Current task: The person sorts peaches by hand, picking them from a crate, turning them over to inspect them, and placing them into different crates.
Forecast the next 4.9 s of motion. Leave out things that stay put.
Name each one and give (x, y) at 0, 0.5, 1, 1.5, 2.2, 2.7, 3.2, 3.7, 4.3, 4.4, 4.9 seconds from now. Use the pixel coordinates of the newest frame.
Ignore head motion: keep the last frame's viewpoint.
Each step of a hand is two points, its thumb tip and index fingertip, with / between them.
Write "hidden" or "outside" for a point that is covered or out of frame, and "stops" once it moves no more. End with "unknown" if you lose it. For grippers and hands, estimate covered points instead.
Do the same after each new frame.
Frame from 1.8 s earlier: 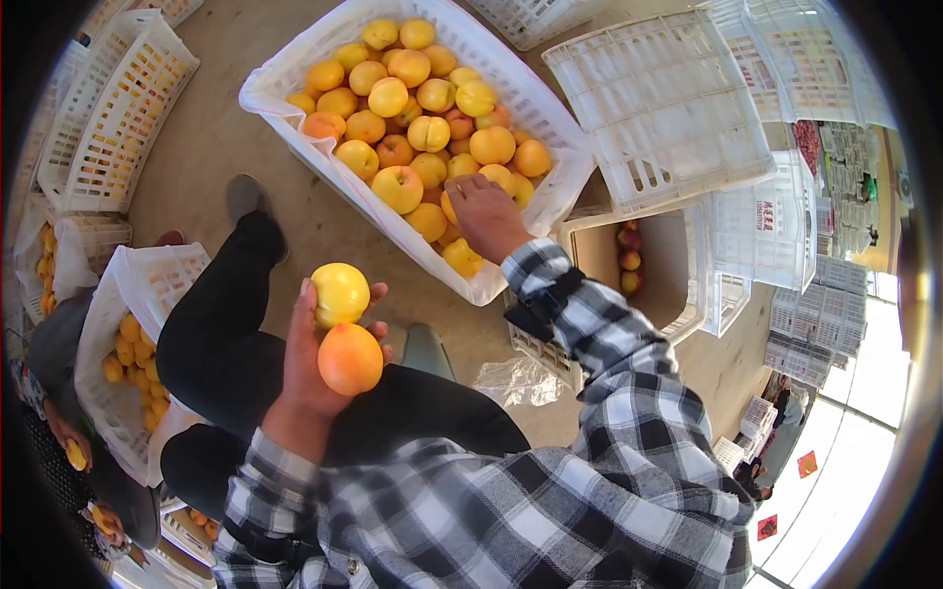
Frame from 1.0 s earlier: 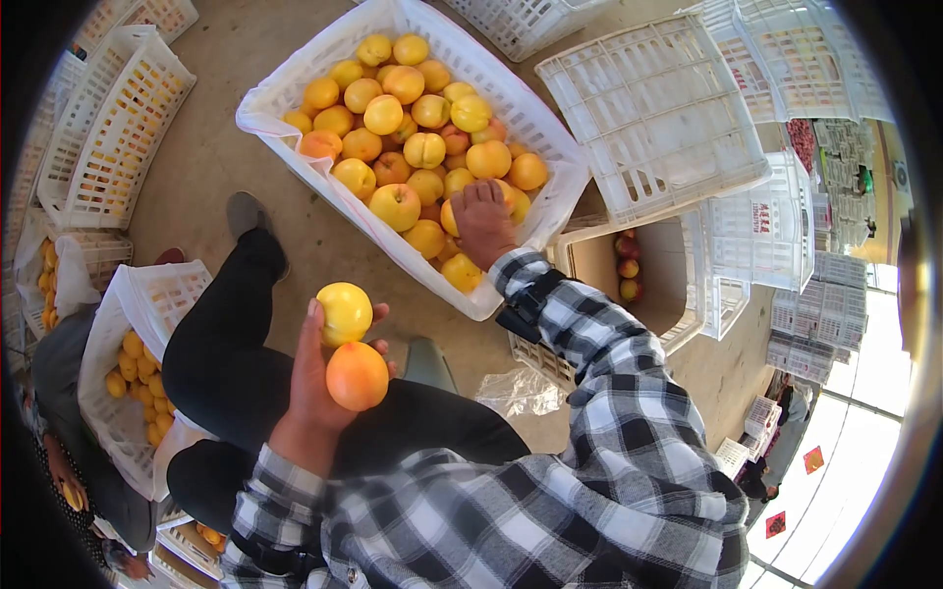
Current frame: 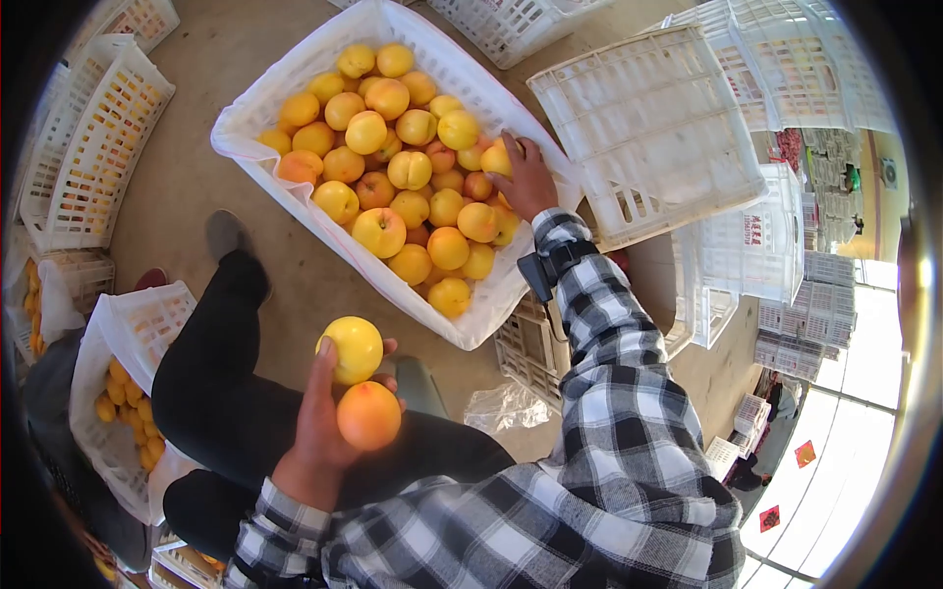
greenish-yellow peach: (351, 349) (350, 352) (357, 351) (356, 341) (425, 288) (467, 206) (491, 160) (492, 168) (490, 184) (487, 186) (485, 197)
orange-red and yellow peach: (368, 415) (368, 415) (371, 414) (370, 402) (390, 423) (383, 410) (382, 410) (384, 411) (381, 414) (378, 414) (365, 359)
golden peach: (497, 158) (479, 163) (452, 177) (447, 175) (460, 176) stops
left hand: (315, 338)/(362, 335) (313, 340)/(359, 335) (317, 337)/(363, 336) (321, 328)/(363, 327) (345, 338)/(390, 332) (343, 336)/(392, 340) (347, 338)/(394, 342) (351, 341)/(395, 345) (354, 347)/(393, 349) (351, 346)/(391, 349) (306, 334)/(360, 329)
right hand: (490, 180)/(505, 135) (475, 184)/(495, 139) (447, 200)/(462, 152) (432, 193)/(468, 152) (423, 297)/(425, 244) (493, 173)/(494, 141) (471, 163)/(505, 137) (481, 184)/(504, 155) (491, 194)/(488, 162) (498, 199)/(486, 164) (393, 359)/(374, 286)

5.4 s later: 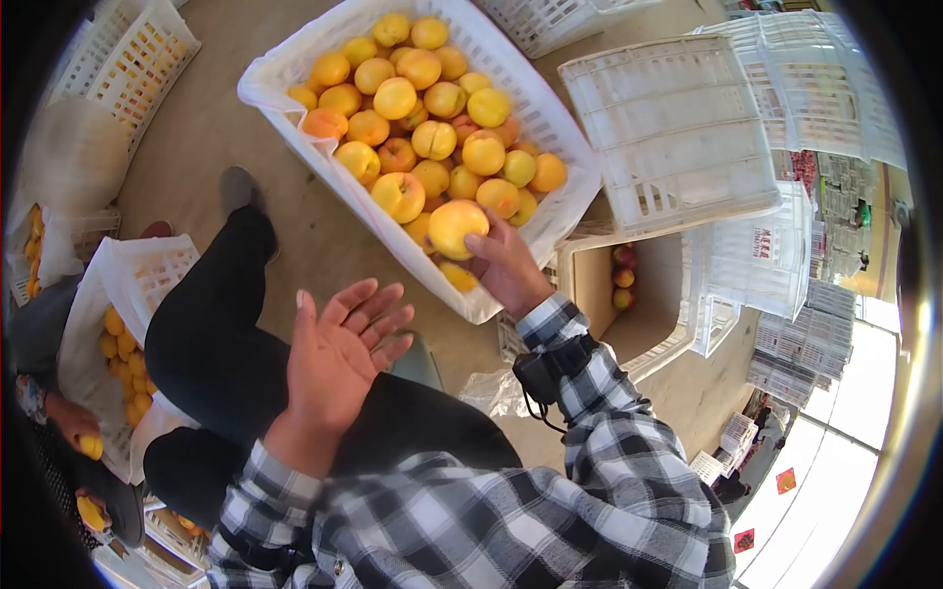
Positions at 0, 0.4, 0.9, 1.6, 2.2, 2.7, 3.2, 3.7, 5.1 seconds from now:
orange-red and yellow peach: (458, 230) (532, 146) hidden hidden hidden hidden hidden hidden (525, 151)
orange blushed peach: hidden hidden hidden hidden (113, 382) (128, 383) (134, 401) (138, 404) (81, 424)
left hand: (298, 292)/(372, 283) (105, 421)/(138, 373) (115, 423)/(117, 416) (154, 381)/(138, 363) (98, 379)/(112, 366) (113, 376)/(134, 371) (146, 401)/(152, 390) (144, 446)/(151, 445) (55, 447)/(61, 394)
right hand: (470, 229)/(455, 204) (527, 145)/(539, 132) (405, 107)/(408, 72) (93, 358)/(87, 341) (121, 384)/(116, 367) (132, 397)/(128, 380) (143, 413)/(127, 387) (148, 413)/(131, 394) (102, 465)/(83, 403)

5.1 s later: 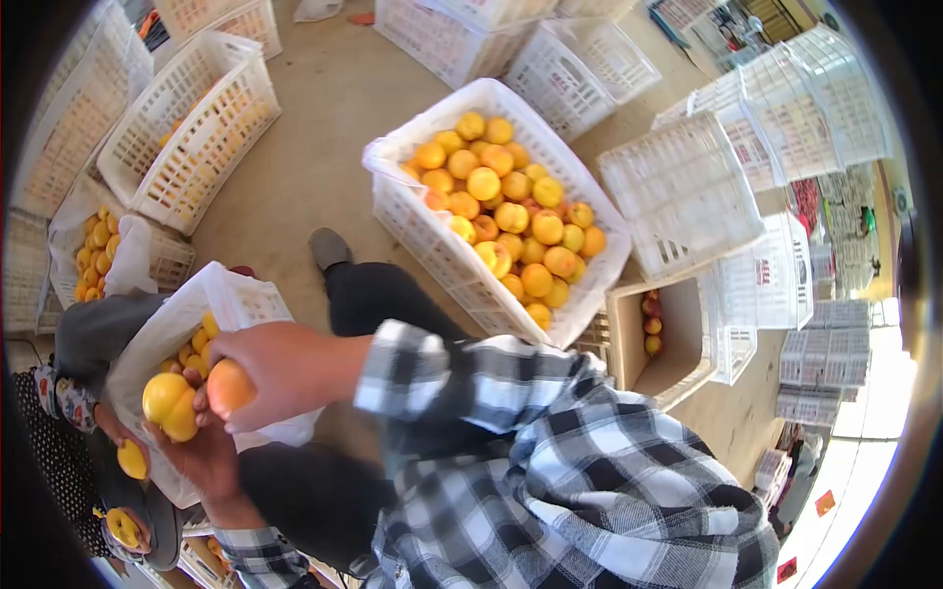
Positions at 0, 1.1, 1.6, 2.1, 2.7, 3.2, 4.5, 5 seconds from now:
orange blushed peach: (230, 387) (472, 344) (474, 346) (477, 347) (499, 333) (550, 302) stops
yellow creased peach: (169, 405) (450, 305) (452, 307) (453, 306) (457, 307) (450, 309) (459, 307) (460, 305)
left hand: (148, 418)/(177, 367) (424, 293)/(467, 298) (423, 295)/(465, 300) (423, 294)/(464, 299) (433, 292)/(463, 297) (426, 294)/(460, 299) (437, 292)/(468, 299) (436, 290)/(469, 297)
right hand: (252, 428)/(232, 370) (543, 295)/(542, 273) (537, 288)/(528, 269) (541, 290)/(523, 266) (516, 340)/(496, 312) (544, 317)/(555, 282) (549, 274)/(561, 250) (552, 274)/(564, 250)

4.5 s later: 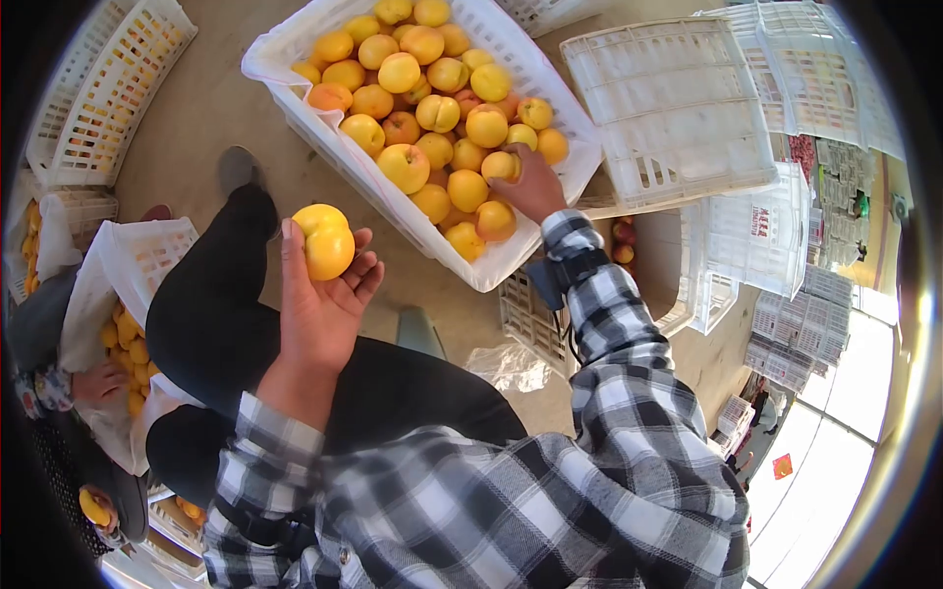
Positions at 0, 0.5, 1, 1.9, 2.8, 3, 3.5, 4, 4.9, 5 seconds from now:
yellow creased peach: (321, 241) (323, 237) (329, 234) (304, 230) (321, 220) (313, 221) (291, 232) (303, 222) (391, 224) (434, 187)
large yellow peach with red blush: (402, 168) (402, 168) (403, 167) (373, 247) (363, 279) (360, 273) (368, 225) (424, 143) (445, 103) (445, 103)
left hand: (283, 223)/(339, 227) (283, 221)/(341, 224) (289, 220)/(344, 224) (267, 221)/(335, 211) (275, 214)/(337, 213) (270, 218)/(327, 215) (252, 226)/(308, 212) (264, 219)/(325, 205) (347, 230)/(371, 240) (330, 228)/(354, 235)
right hand: (492, 182)/(511, 152) (496, 183)/(515, 152) (421, 186)/(422, 141) (395, 286)/(383, 193) (394, 186)/(403, 152) (395, 192)/(399, 157) (376, 245)/(382, 192) (416, 164)/(429, 119) (379, 256)/(398, 188) (415, 217)/(438, 159)

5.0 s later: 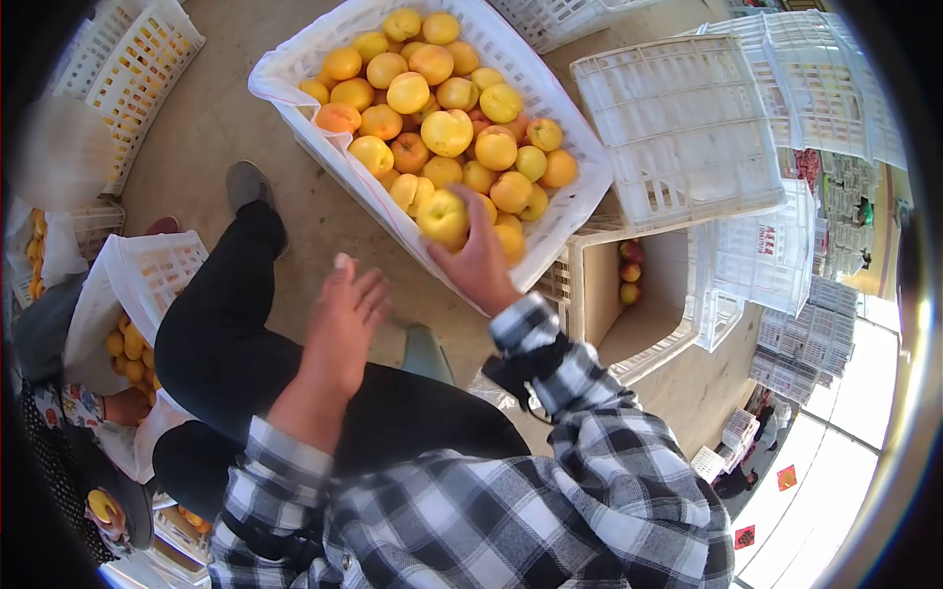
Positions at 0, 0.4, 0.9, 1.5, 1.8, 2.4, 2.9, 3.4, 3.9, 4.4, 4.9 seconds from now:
yellow creased peach: (443, 218) (452, 187) (461, 189) (466, 185) (469, 183) (474, 178) (474, 178) (474, 178) (473, 172) (479, 170) (487, 167)
round orange-yellow peach: hidden hidden hidden hidden hidden hidden (84, 407) (163, 293) (399, 202) (369, 191) (412, 193)
left hand: (339, 258)/(363, 262) (188, 312)/(234, 260) (119, 502)/(114, 473) (139, 395)/(141, 389) (163, 340)/(162, 339) (152, 332)/(155, 326) (77, 421)/(90, 393) (116, 312)/(193, 261) (372, 184)/(411, 211) (342, 177)/(388, 195) (399, 177)/(423, 206)
right hand: (424, 245)/(448, 187) (447, 212)/(468, 156) (455, 207)/(471, 160) (423, 145)/(428, 95) (76, 367)/(56, 341) (150, 411)/(151, 404) (116, 431)/(84, 386) (386, 197)/(408, 138) (461, 195)/(477, 154) (431, 200)/(429, 176) (435, 206)/(427, 150)

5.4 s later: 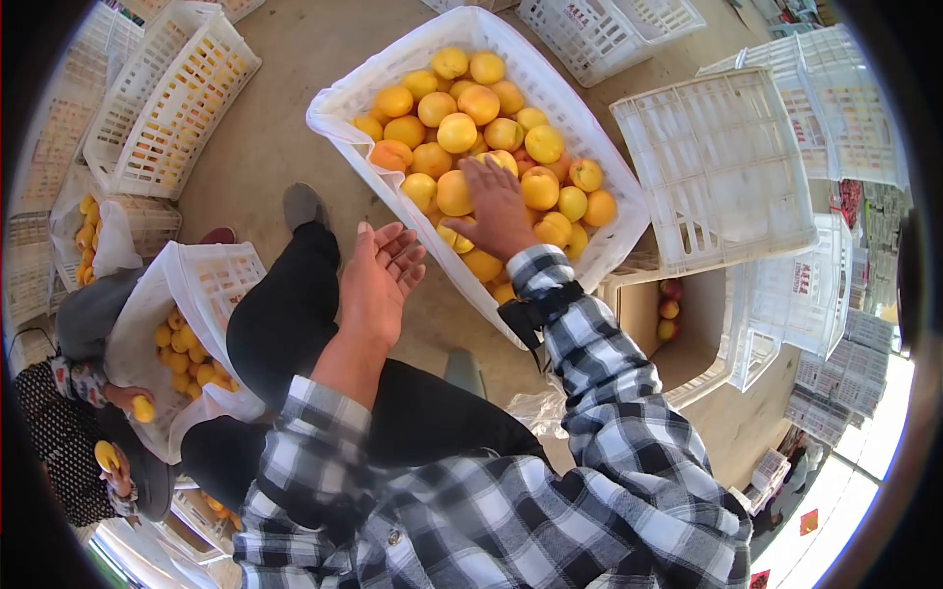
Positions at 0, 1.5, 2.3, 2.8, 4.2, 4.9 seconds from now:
yellow creased peach: hidden (354, 248) (361, 240) (375, 242) (484, 173) (478, 176)
round orange-yellow peach: (455, 193) (409, 151) (453, 132) stops
left hand: (364, 225)/(399, 229) (325, 219)/(354, 220) (334, 214)/(353, 213) (341, 217)/(378, 215) (177, 485)/(173, 464) (197, 474)/(198, 457)
right hand: (452, 219)/(468, 163) (412, 230)/(421, 166) (435, 147)/(469, 116) (412, 257)/(423, 210) (456, 186)/(474, 170) (455, 207)/(459, 172)

